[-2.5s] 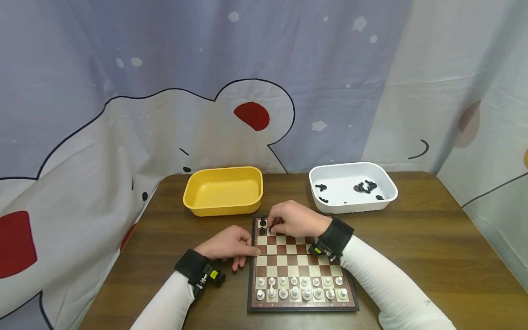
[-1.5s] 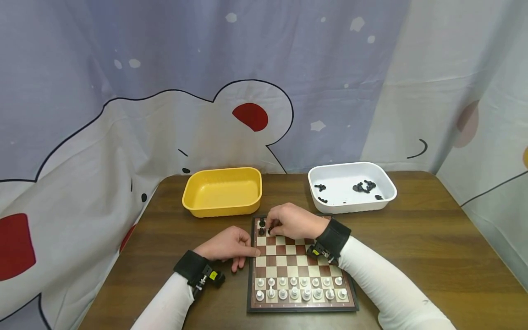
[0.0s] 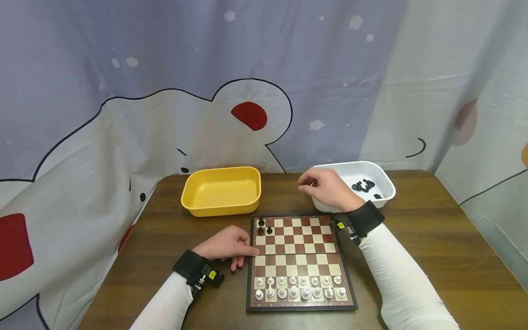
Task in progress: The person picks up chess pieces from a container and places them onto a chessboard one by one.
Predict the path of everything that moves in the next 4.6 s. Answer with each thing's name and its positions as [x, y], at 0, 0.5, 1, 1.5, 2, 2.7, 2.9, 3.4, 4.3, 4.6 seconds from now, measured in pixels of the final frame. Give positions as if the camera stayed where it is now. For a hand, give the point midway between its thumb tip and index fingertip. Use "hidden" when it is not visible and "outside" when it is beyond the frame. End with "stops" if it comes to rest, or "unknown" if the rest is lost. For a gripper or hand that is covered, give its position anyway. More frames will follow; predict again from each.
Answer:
black chess pawn: [321, 199] [321, 199] [321, 199] [321, 199] [320, 195] [320, 195] [320, 195] [318, 190] [310, 178] [304, 185]
right hand: [295, 186] [310, 181] [313, 189] [314, 194] [317, 195] [317, 195] [316, 194] [313, 191] [305, 177] [295, 181]

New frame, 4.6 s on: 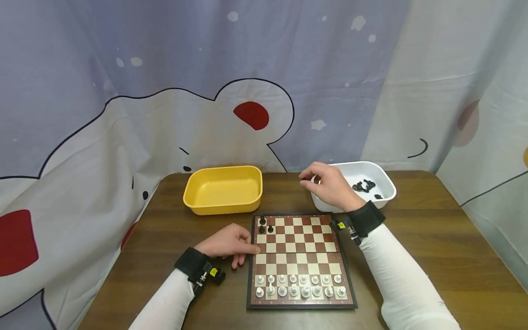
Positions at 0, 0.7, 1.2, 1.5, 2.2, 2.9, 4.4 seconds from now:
black chess pawn: [306, 185] [292, 200] [280, 212] [279, 216] [278, 226] stops
right hand: [297, 181] [281, 198] [276, 212] [276, 218] [276, 226] [274, 229] [294, 198]

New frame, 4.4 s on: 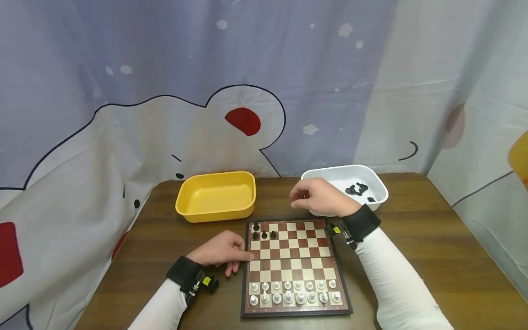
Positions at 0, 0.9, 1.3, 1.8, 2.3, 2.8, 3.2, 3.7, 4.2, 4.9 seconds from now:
black chess rook: hidden hidden hidden hidden hidden hidden [316, 196] [315, 196] [308, 195] [300, 216]
right hand: [288, 202] [318, 201] [314, 204] [314, 205] [317, 205] [319, 203] [317, 202] [313, 193] [306, 194] [297, 214]

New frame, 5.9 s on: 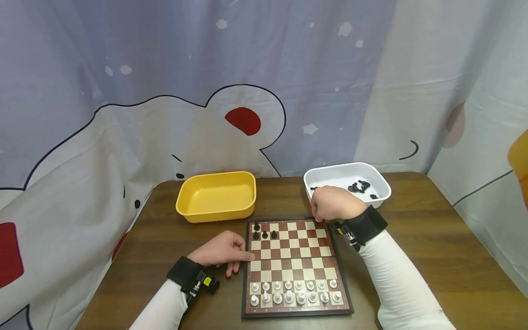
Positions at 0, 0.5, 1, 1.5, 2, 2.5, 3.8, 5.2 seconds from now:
right hand: [316, 217] [318, 217] [318, 219] [317, 217] [315, 193] [317, 193] [317, 199] [317, 199]

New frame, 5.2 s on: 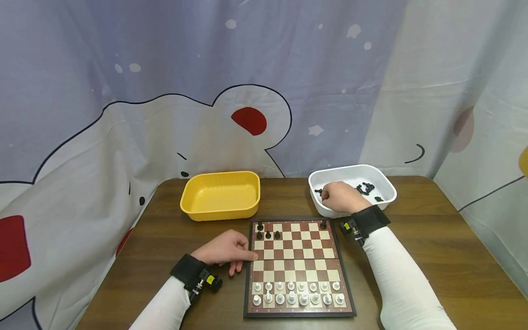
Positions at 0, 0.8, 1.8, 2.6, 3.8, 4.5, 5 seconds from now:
black chess pawn: [324, 199] [324, 201] [303, 194] [288, 224] [286, 234] stops
right hand: [321, 200] [317, 196] [299, 194] [284, 223] [282, 236] [285, 235] [290, 218]

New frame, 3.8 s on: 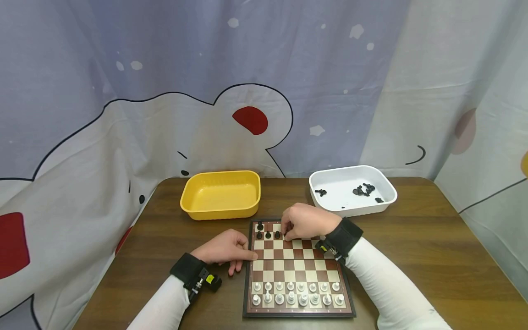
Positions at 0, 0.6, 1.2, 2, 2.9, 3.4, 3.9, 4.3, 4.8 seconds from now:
right hand: [282, 236] [285, 235] [290, 218] [310, 182] [316, 186] [316, 189] [316, 193] [319, 198] [319, 203]

